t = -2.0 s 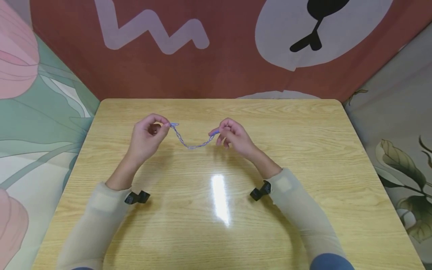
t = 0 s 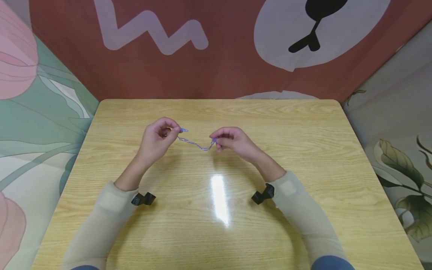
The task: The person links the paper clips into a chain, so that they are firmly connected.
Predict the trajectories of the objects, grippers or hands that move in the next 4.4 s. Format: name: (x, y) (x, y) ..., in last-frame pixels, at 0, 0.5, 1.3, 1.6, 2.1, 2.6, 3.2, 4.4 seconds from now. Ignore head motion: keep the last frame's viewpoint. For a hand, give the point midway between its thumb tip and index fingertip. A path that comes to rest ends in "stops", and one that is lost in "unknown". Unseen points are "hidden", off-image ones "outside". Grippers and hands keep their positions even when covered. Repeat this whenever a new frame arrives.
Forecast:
left hand: (180, 130) (190, 131) (202, 135) stops

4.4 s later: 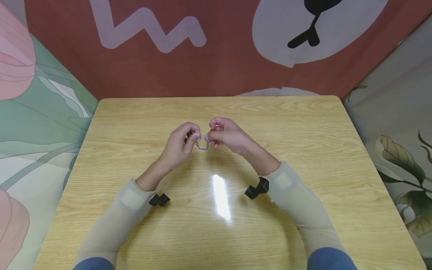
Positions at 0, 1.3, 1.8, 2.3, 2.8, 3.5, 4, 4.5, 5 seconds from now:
blue paper clip chain: (203, 143) (203, 141) (203, 141) (206, 139) (203, 140) (202, 138) (208, 142) (214, 143) (218, 149)
left hand: (201, 134) (201, 134) (201, 133) (203, 134) (200, 133) (197, 129) (196, 130) (202, 138) (210, 145)
right hand: (211, 134) (212, 134) (213, 133) (215, 130) (211, 133) (214, 131) (216, 132) (222, 141) (233, 143)

